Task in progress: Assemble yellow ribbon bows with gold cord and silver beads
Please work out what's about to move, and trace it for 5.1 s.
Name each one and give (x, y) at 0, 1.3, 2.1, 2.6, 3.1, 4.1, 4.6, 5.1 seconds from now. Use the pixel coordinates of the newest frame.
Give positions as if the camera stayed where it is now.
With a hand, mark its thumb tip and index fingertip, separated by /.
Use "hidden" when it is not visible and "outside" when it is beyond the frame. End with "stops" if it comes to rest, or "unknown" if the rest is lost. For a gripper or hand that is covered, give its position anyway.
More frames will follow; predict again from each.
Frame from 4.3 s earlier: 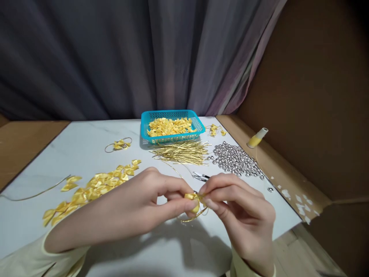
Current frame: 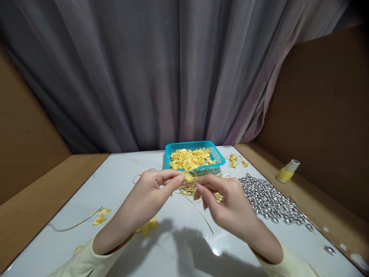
yellow ribbon bow with gold cord loop and silver bead: (189, 174) (192, 175) (192, 173) (192, 173) (194, 175) (199, 177) (196, 175) (196, 176)
left hand: (187, 175)/(189, 187) (190, 178)/(195, 182) (189, 179)/(193, 178) (187, 182)/(192, 186) (190, 185)/(196, 188) (192, 186)/(199, 193) (190, 185)/(197, 190) (191, 187)/(195, 187)
right hand: (199, 190)/(196, 199) (203, 191)/(200, 201) (202, 188)/(198, 198) (202, 187)/(199, 197) (206, 185)/(203, 195) (211, 187)/(211, 200) (215, 188)/(211, 198) (215, 188)/(214, 199)

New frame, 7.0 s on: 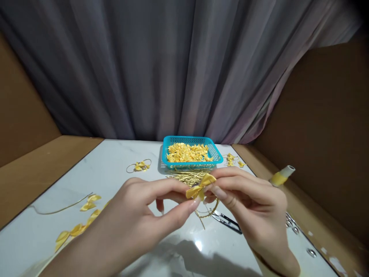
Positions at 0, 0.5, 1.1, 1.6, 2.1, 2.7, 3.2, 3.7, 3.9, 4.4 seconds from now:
yellow ribbon bow with gold cord loop and silver bead: (201, 189) (196, 197) (199, 195) (197, 197) (194, 199) (195, 198) (194, 206) stops
left hand: (192, 203)/(196, 203) (197, 203)/(193, 218) (188, 203)/(194, 196) (199, 187)/(197, 212) (200, 185)/(201, 212) (207, 212)/(200, 206) (206, 209)/(204, 213) (200, 209)/(202, 222) (201, 207)/(203, 220) (197, 203)/(205, 215)
right hand: (214, 188)/(209, 199) (207, 192)/(205, 202) (212, 188)/(208, 199) (213, 185)/(209, 195) (213, 197)/(209, 210) (211, 196)/(207, 208) (208, 200)/(209, 213) stops

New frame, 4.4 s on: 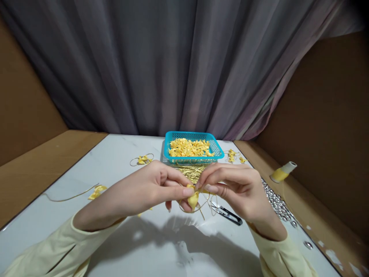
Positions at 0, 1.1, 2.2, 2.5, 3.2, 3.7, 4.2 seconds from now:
yellow ribbon bow with gold cord loop and silver bead: (193, 195) (195, 171) (198, 170) (199, 170) stops
left hand: (195, 190)/(202, 202) (192, 174)/(194, 180) (197, 172)/(196, 181) (197, 172)/(196, 181) (195, 169)/(197, 178) (195, 171)/(201, 183) (196, 171)/(195, 188)
right hand: (205, 188)/(206, 199) (207, 190)/(202, 206) (210, 189)/(209, 207) (210, 189)/(209, 206) (211, 189)/(210, 207) (210, 190)/(211, 210) (213, 191)/(216, 211)

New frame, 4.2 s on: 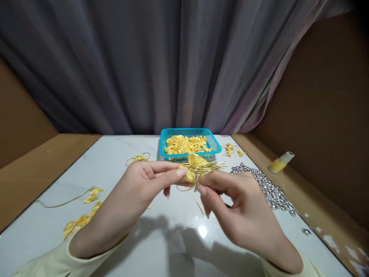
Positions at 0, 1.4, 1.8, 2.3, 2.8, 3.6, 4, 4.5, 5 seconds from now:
left hand: (186, 171)/(186, 188) (185, 170)/(182, 189) (186, 172)/(180, 193) (187, 175)/(182, 191) (187, 175)/(184, 190) (183, 172)/(184, 189) (185, 171)/(181, 188) (179, 173)/(186, 169) (178, 172)/(183, 166)
right hand: (204, 190)/(208, 212) (206, 189)/(205, 207) (206, 190)/(206, 205) (206, 191)/(205, 208) (206, 192)/(206, 207) (206, 192)/(205, 207) (204, 192)/(202, 206) (198, 182)/(195, 191) (200, 175)/(195, 186)

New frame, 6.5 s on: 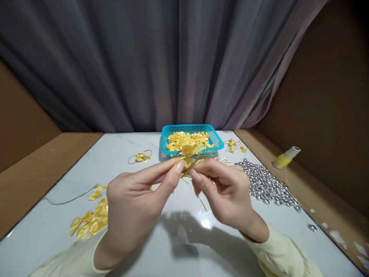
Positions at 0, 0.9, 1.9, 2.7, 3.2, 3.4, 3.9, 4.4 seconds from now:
left hand: (178, 165)/(181, 163) (179, 165)/(182, 164) (179, 171)/(185, 168) (181, 167)/(182, 165) (181, 166)/(183, 165) (181, 166)/(184, 167) (181, 166)/(185, 171) (182, 167)/(188, 167)
right hand: (195, 175)/(190, 184) (198, 178)/(196, 186) (199, 178)/(198, 186) (199, 180)/(198, 192) (199, 180)/(197, 191) (199, 180)/(196, 191) (199, 180)/(196, 191) (196, 177)/(194, 187)

